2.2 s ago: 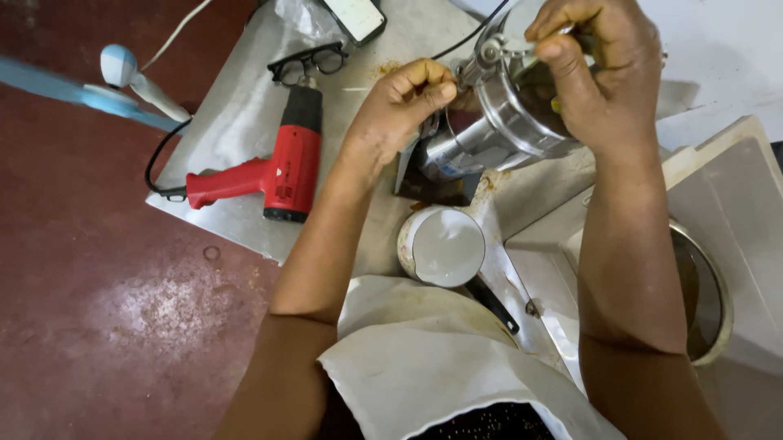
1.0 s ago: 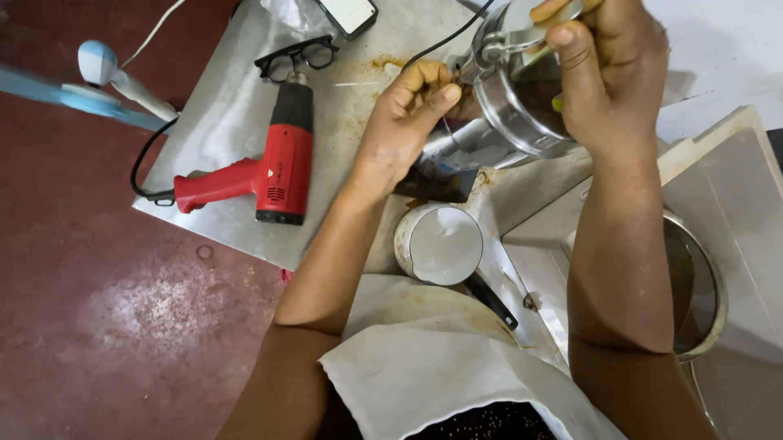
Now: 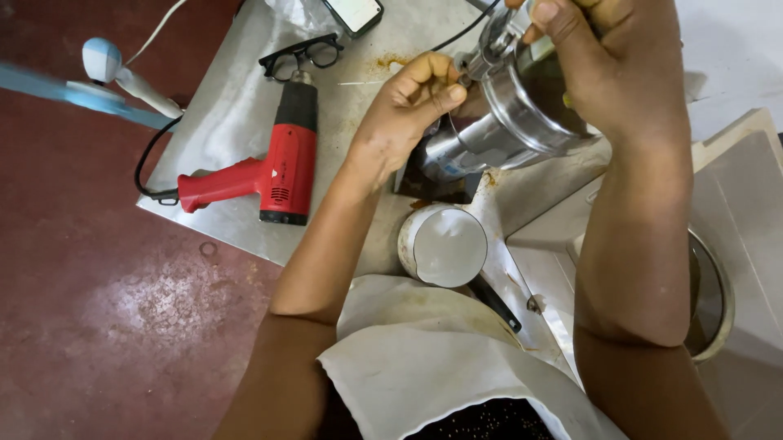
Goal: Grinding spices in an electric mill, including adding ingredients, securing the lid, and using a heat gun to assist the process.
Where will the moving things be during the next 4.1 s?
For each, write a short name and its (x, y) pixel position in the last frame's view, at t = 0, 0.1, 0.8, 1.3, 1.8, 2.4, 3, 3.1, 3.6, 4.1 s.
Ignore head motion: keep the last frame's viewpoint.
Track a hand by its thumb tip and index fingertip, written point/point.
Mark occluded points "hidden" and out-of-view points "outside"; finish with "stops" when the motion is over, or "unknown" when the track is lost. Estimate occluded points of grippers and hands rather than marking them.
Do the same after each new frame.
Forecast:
steel lid clamp with lever: (493, 46) (495, 48) (495, 50) (502, 52) (487, 61) (484, 59) (480, 54) (480, 54) (476, 56) (482, 63)
left hand: (463, 94)/(457, 87) (461, 93)/(455, 90) (453, 65)/(448, 31) (551, 17)/(527, 32) (548, 17)/(530, 44) (511, 17)/outside (464, 106)/(458, 102) (464, 120)/(476, 126) (553, 47)/outside (475, 76)/(421, 55)
right hand: outside/(533, 34) outside/(521, 20) (524, 3)/(521, 5) (506, 156)/(490, 156) (462, 107)/(432, 89) (458, 94)/(443, 90) (440, 86)/(432, 77) (436, 86)/(427, 82) (453, 97)/(438, 95) (454, 96)/(437, 95)

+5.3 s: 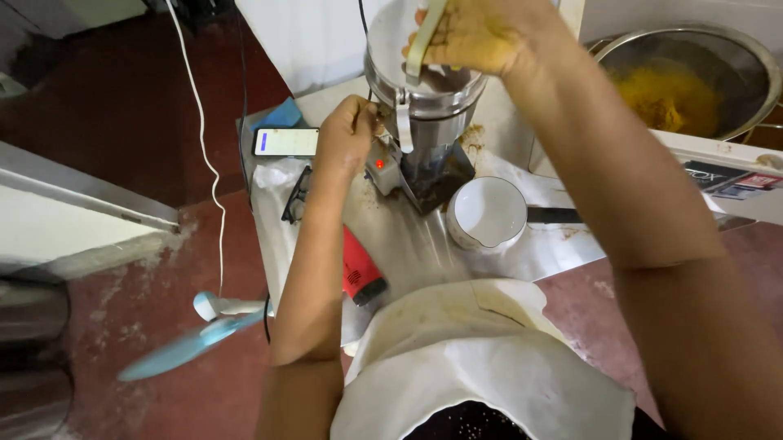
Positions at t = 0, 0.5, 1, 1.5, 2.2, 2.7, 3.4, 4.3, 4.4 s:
steel mill lid with yellow handle: (422, 51) (454, 41) (423, 76) (428, 74) (432, 73) (420, 86) (427, 63) stops
steel lid clamp with lever: (396, 110) (379, 117) (374, 113) (377, 113) (384, 111) (373, 97) (374, 105) (362, 109) (383, 92)
left hand: (366, 108)/(375, 119) (363, 111)/(372, 125) (358, 119)/(368, 126) (357, 118)/(367, 124) (361, 117)/(368, 126) (365, 119)/(367, 135) (378, 137)/(367, 141) (363, 144)/(360, 139) (365, 139)/(362, 118)
right hand: outside/(426, 4) (385, 22)/(407, 20) (366, 66)/(395, 72) (367, 68)/(420, 59) (400, 90)/(428, 71) (389, 81)/(409, 77) unknown

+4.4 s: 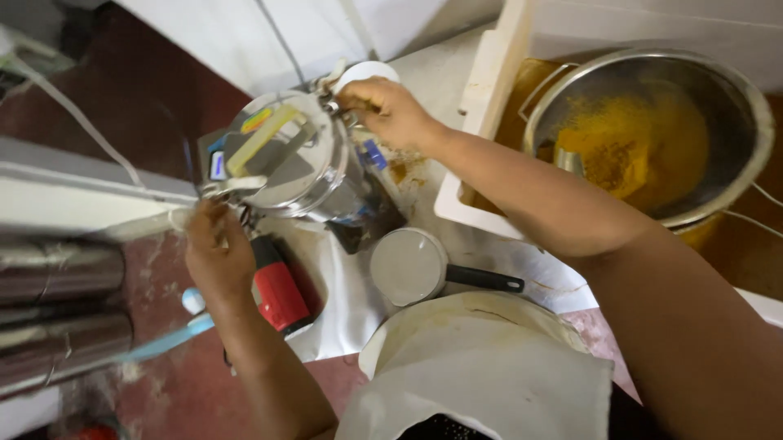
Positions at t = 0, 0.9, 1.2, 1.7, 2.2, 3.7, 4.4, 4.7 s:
steel mill lid with yellow handle: (274, 145) (274, 145) (289, 150) (298, 147) (303, 145) (294, 150) stops
steel lid clamp with lever: (213, 192) hidden hidden hidden hidden (203, 205) (203, 205) hidden
steel lid clamp with lever: (328, 90) (329, 91) (337, 89) (325, 80) (335, 85) (319, 105) (330, 111) (323, 110)
left hand: (222, 221)/(216, 201) (193, 148)/(157, 115) (293, 108)/(290, 96) (293, 101)/(286, 92) (298, 105)/(296, 107) (302, 123)/(292, 118) (325, 87)/(299, 87) (337, 58)/(294, 88)
right hand: (349, 114)/(341, 114) (352, 109)/(338, 106) (354, 138)/(353, 128) (345, 136)/(354, 128) (347, 133)/(347, 104) (351, 118)/(341, 113) (354, 117)/(338, 112) (343, 145)/(335, 117)

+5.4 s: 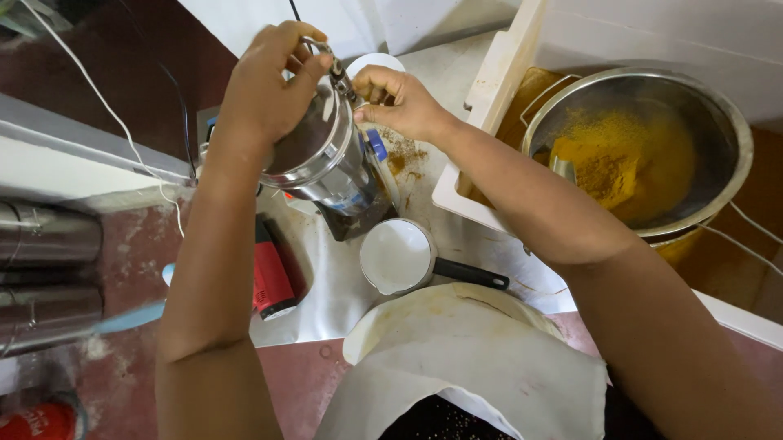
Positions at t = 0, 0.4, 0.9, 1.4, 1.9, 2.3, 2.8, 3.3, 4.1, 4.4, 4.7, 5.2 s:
steel lid clamp with lever: (335, 68) (337, 67) (334, 64) (338, 68) (341, 78) (345, 84) (341, 79) (344, 87) (335, 75) stops
left hand: (322, 60)/(318, 47) (298, 93)/(284, 91) (301, 87)/(291, 93) (310, 90)/(292, 94) (319, 105)/(296, 101) (322, 117)/(291, 110) (318, 106)/(288, 110) (348, 59)/(320, 77) (333, 50)/(331, 54) (333, 47)/(332, 52) (335, 47)/(337, 59) (336, 50)/(337, 57)
right hand: (350, 117)/(353, 98) (353, 120)/(374, 113) (354, 120)/(366, 121) (353, 122)/(376, 106) (355, 128)/(349, 100) (366, 120)/(348, 98) (355, 103)/(346, 103) (358, 98)/(347, 93) (354, 99)/(345, 91) (360, 100)/(356, 93) (362, 99)/(354, 98) (354, 98)/(357, 95)

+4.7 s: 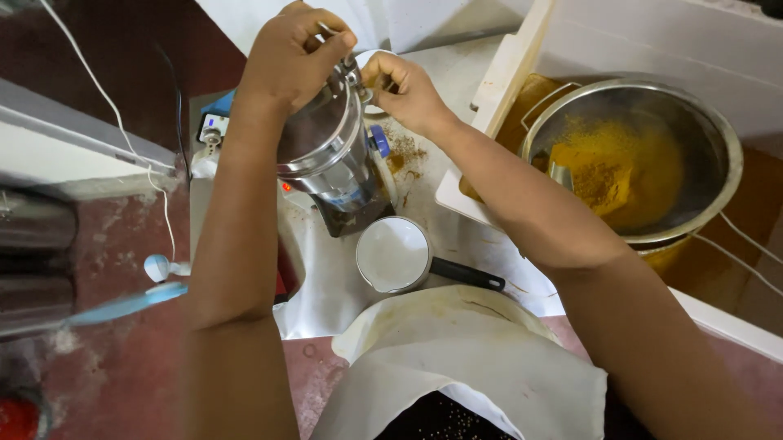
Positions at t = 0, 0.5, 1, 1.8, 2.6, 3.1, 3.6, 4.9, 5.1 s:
left hand: (349, 35)/(350, 47) (350, 38)/(350, 45) (352, 38)/(353, 43) (348, 38)/(349, 45) (351, 39)/(351, 46) (351, 41)/(350, 54) (350, 40)/(351, 48) (315, 68)/(294, 87) (318, 70)/(294, 85)
right hand: (370, 91)/(363, 89) (363, 89)/(366, 86) (369, 87)/(357, 88) (366, 95)/(358, 80) (355, 92)/(365, 85) (357, 92)/(360, 86) (355, 93)/(362, 85) (366, 110)/(373, 111) (370, 107)/(381, 109)

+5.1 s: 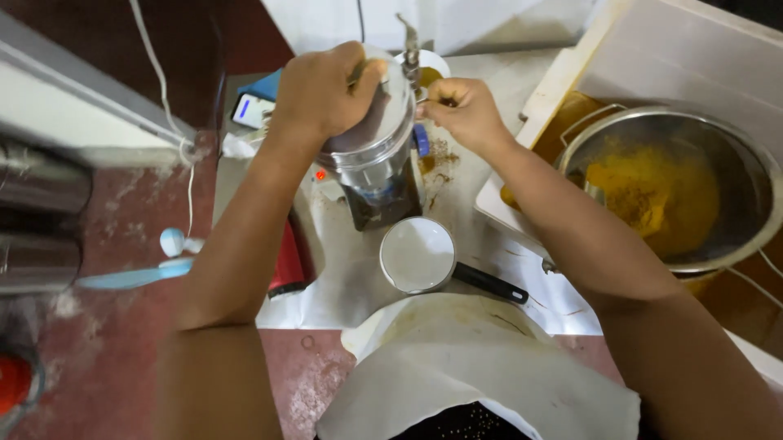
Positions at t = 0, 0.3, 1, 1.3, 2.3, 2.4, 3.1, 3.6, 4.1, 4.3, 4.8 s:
steel mill lid with yellow handle: (362, 108) (362, 109) (344, 103) stops
steel lid clamp with lever: (265, 120) (265, 120) (265, 120) (284, 114) (272, 125) (271, 122) (279, 117) (258, 120) (239, 133) (232, 138) (260, 123)
left hand: (374, 67)/(348, 79) (376, 73)/(350, 79) (298, 167)/(256, 133) (311, 149)/(285, 126) (299, 151)/(286, 150) (299, 151)/(285, 147) (302, 146)/(289, 128) (301, 148)/(294, 133) (280, 153)/(278, 155) (277, 156)/(276, 158) (277, 139)/(284, 152)
right hand: (416, 109)/(427, 112) (411, 110)/(408, 78) (416, 104)/(415, 82) (410, 104)/(414, 82) (409, 109)/(415, 86) (407, 107)/(411, 85) (369, 76)/(385, 76) (251, 144)/(253, 125) (230, 139)/(238, 128) (226, 112)/(228, 109) (268, 145)/(264, 123)

